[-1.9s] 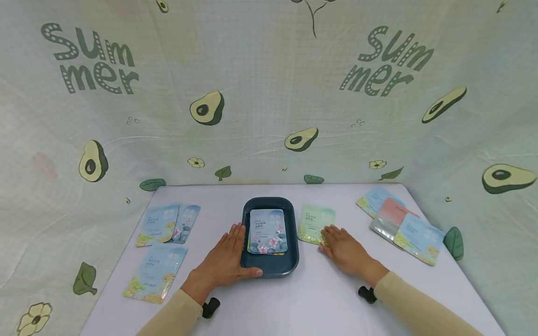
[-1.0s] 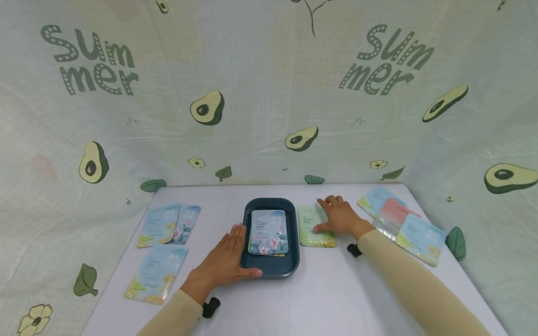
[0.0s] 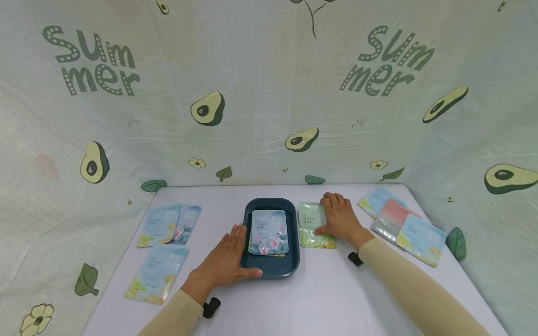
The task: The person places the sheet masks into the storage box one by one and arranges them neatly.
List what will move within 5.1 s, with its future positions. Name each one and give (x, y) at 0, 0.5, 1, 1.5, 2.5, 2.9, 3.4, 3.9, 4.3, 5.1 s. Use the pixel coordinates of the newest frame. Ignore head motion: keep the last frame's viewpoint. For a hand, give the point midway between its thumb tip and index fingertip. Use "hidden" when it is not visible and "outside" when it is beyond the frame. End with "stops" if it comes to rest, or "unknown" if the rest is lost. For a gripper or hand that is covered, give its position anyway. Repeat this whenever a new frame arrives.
green sheet mask packet: (317, 226) (316, 224) (316, 222) (316, 219) (308, 206) (281, 217) (269, 227) (268, 229) stops
right hand: (321, 220) (321, 214) (321, 215) (323, 209) (317, 195) (288, 205) (273, 215) (275, 218) (276, 217) (358, 216)

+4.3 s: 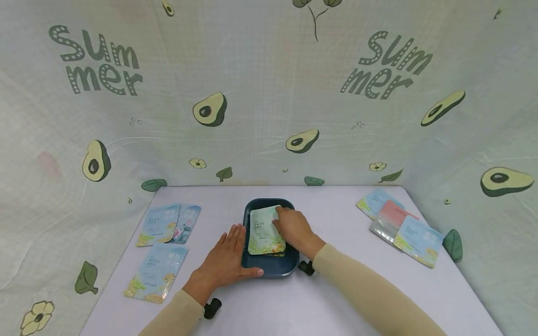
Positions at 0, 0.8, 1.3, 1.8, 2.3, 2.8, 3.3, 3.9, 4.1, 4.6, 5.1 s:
light blue sheet mask packet: (419, 241) (419, 241) (418, 238) (364, 218) (322, 223) (319, 223) (319, 222) (320, 222) (319, 222) (322, 218) (317, 209)
pink and silver sheet mask packet: (392, 222) (392, 222) (392, 222) (354, 212) (346, 214) stops
right hand: (276, 217) (357, 216) (401, 238) (353, 231) (314, 235) (324, 217) (325, 217) (327, 215) (326, 214) (327, 211) (327, 201)

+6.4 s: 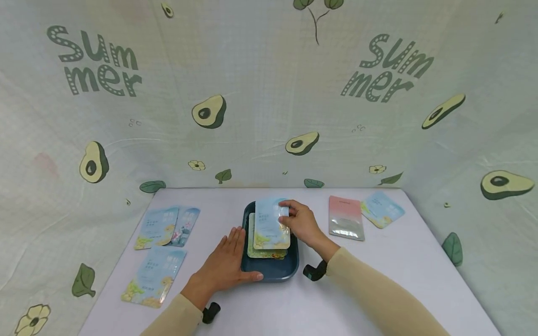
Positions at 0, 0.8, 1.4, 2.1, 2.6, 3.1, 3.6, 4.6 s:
light blue sheet mask packet: (272, 224) (265, 232) stops
pink and silver sheet mask packet: (346, 217) (346, 217) (346, 217) (346, 217) (338, 219) (322, 227) stops
right hand: (280, 213) (271, 222) (280, 215) (342, 226) (336, 235) (321, 242) (324, 220) (323, 220)

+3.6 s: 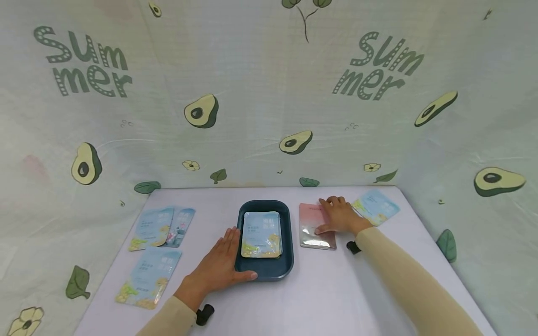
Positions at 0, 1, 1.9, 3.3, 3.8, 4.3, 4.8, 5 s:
pink and silver sheet mask packet: (317, 226) (317, 226) (314, 216) (312, 203) (287, 216) (264, 228) (262, 230) (260, 231)
right hand: (319, 218) (318, 219) (323, 208) (322, 195) (297, 207) (272, 219) (269, 222) (269, 222)

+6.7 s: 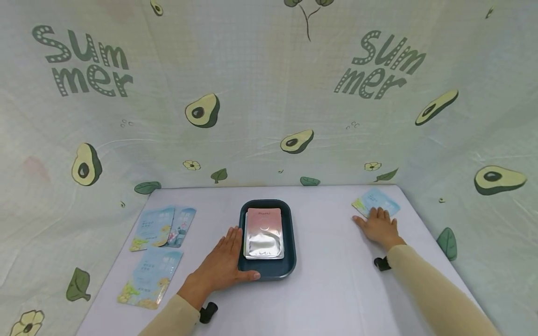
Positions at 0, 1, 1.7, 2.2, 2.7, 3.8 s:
light blue sheet mask packet: (376, 205) (316, 226) (316, 228) (315, 227) (314, 226) (311, 224)
right hand: (369, 214) (320, 235) (322, 223) (321, 224) (322, 224) (321, 213)

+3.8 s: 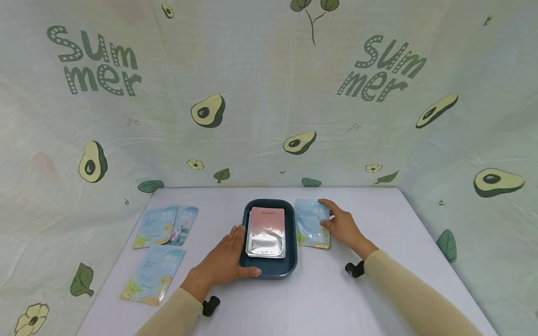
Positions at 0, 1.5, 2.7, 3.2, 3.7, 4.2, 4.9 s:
light blue sheet mask packet: (313, 224) (274, 219) (266, 228) stops
right hand: (323, 214) (285, 206) (287, 203) (295, 228) (287, 251) stops

